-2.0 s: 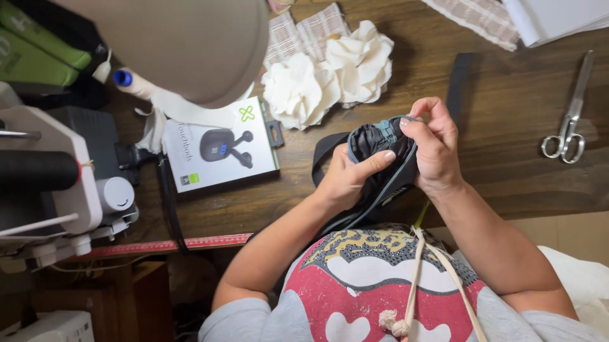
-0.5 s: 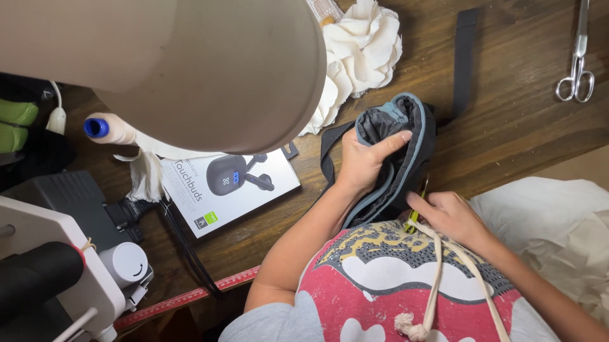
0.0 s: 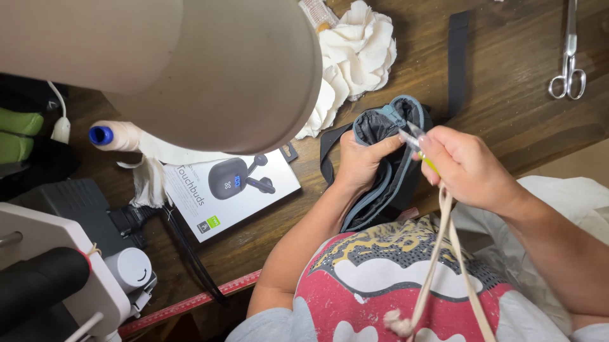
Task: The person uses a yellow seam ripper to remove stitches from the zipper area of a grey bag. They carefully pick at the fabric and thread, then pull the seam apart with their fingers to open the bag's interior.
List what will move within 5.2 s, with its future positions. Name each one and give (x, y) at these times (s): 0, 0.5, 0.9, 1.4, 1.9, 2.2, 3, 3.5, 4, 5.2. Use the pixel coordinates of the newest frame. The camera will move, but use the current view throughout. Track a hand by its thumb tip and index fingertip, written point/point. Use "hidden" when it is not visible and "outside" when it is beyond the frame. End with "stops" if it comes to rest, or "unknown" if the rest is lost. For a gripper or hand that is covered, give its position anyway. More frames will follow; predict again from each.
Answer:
yellow seam ripper snips: (422, 152) (420, 135) (421, 124) (424, 139) (425, 138) (431, 145) (439, 130) (452, 141) (436, 141) (420, 135)
left hand: (405, 136)/(390, 139) (403, 137)/(393, 134) (407, 146)/(401, 138) (405, 141)/(398, 134) (415, 153)/(405, 151) (415, 150)/(409, 143) (415, 149)/(405, 150) (405, 147)/(400, 148) (388, 136)/(392, 144) (390, 130)/(384, 152)
right hand: (422, 139)/(420, 165) (419, 141)/(436, 144) (421, 132)/(420, 139) (423, 148)/(438, 152) (427, 151)/(440, 155) (431, 157)/(444, 158) (430, 141)/(451, 150) (413, 137)/(415, 122) (414, 131)/(420, 130) (410, 144)/(432, 147)

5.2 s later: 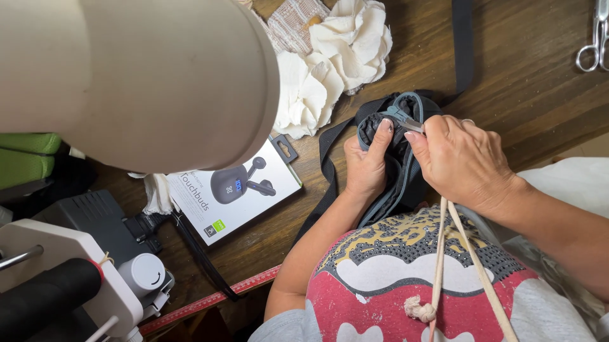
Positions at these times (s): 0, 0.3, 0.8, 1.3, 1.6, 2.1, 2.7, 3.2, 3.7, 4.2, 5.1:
yellow seam ripper snips: (417, 128) (417, 129) (468, 134) (452, 132) (442, 139) (442, 138) (437, 137) (439, 146) (449, 139) (438, 146) (442, 152)
left hand: (387, 124)/(383, 148) (388, 123)/(387, 143) (394, 128)/(395, 140) (387, 128)/(394, 122) (395, 130)/(388, 138) (396, 130)/(401, 123) (404, 137)/(408, 129) (404, 132)/(398, 141) (406, 133)/(404, 137) (410, 137)/(403, 139) (413, 141)/(409, 144)
right hand: (412, 137)/(436, 138) (410, 136)/(436, 138) (437, 126)/(446, 118) (418, 126)/(423, 123) (410, 132)/(417, 123) (414, 129)/(417, 124) (422, 129)/(422, 125) (443, 154)/(445, 144) (445, 144)/(454, 149) (433, 138)/(435, 155) (438, 142)/(430, 156)

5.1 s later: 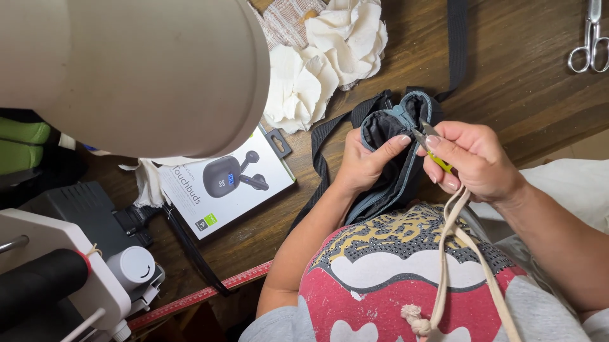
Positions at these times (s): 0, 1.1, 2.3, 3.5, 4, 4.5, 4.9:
grey-blue Puma waist bag: (395, 155) (396, 154) (398, 149) (432, 124) (415, 124) (414, 131) (415, 141)
yellow seam ripper snips: (433, 150) (424, 152) (436, 158) (426, 233) stops
left hand: (405, 139)/(401, 142) (402, 137)/(399, 132) (398, 134)/(394, 128) (411, 150)/(413, 144) (388, 178)/(397, 178) (381, 181)/(390, 181) (407, 199)/(409, 201)
right hand: (429, 140)/(422, 154) (434, 127)/(410, 164) (440, 131)/(423, 169) (468, 168)/(478, 144) (418, 190)/(416, 190) (404, 205)/(414, 207) (419, 214)/(427, 222)

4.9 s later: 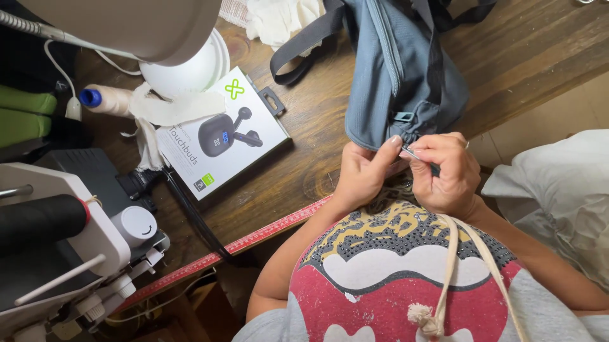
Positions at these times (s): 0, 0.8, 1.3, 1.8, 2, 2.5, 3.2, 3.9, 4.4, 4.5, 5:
grey-blue Puma waist bag: (402, 76) (389, 70) (411, 35) (417, 51) (418, 52) (413, 52) (404, 48) (401, 54) (392, 50) (390, 45) (380, 55)
left hand: (400, 143)/(402, 145) (389, 147)/(397, 144) (452, 130)/(470, 92) (454, 133)/(426, 90) (449, 125)/(425, 80) (423, 105)/(410, 115) (424, 135)/(420, 100) (421, 135)/(431, 124) (414, 138)/(415, 123) (411, 136)/(410, 132) (392, 143)/(394, 136)
right hand: (409, 149)/(418, 158) (405, 125)/(419, 135) (459, 113)/(457, 122) (451, 120)/(451, 106) (455, 109)/(454, 107) (454, 102)/(451, 94) (453, 111)/(457, 103) (445, 117)/(439, 116) (437, 122)/(452, 116) (432, 120)/(446, 84) (413, 128)/(404, 116)

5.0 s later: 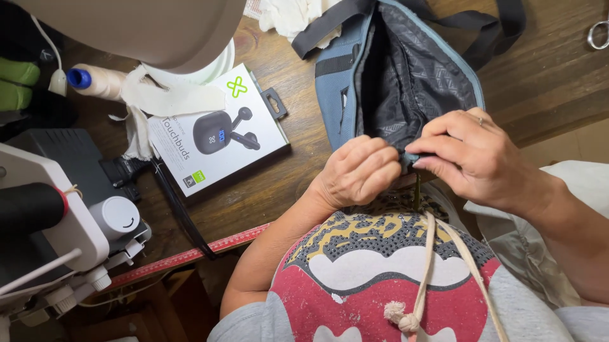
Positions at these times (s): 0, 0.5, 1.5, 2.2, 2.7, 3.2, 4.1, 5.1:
grey-blue Puma waist bag: (395, 81) (395, 88) (402, 86) (402, 102) (397, 100) (383, 91) stops
left hand: (395, 174)/(398, 165) (394, 144)/(387, 146) (411, 162)/(408, 146) (367, 113)/(371, 119) (395, 176)/(388, 165) (394, 170)/(388, 161) (376, 152)/(379, 152) (385, 154)/(387, 150)
right hand: (418, 159)/(410, 146) (423, 139)/(419, 137) (418, 142)/(418, 142) (422, 148)/(416, 147) (415, 138)/(413, 142) (400, 157)/(400, 160) (387, 157)/(393, 158) (399, 154)/(396, 154)

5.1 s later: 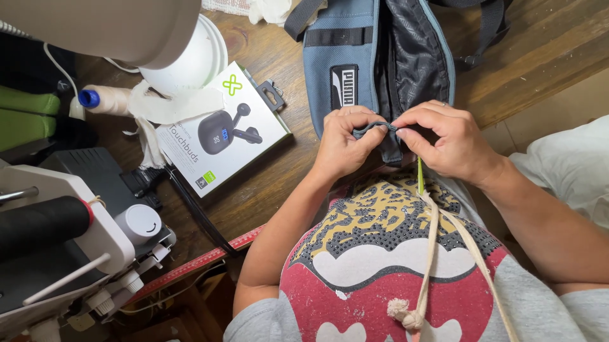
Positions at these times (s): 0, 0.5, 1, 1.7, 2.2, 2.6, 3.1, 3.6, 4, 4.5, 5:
yellow seam ripper snips: (421, 176) (421, 176) (421, 176) (421, 176) (421, 176) (421, 176) (421, 176) (421, 176) (421, 176) (440, 151) (410, 134)
right hand: (400, 128)/(397, 127) (390, 126)/(395, 124) (388, 123)/(397, 125) (409, 113)/(410, 117) (385, 124)/(399, 126) (394, 121)/(398, 123) (399, 114)/(402, 117) (403, 108)/(403, 112) (419, 166)/(445, 147) (431, 157)/(441, 141) (405, 143)/(425, 133)

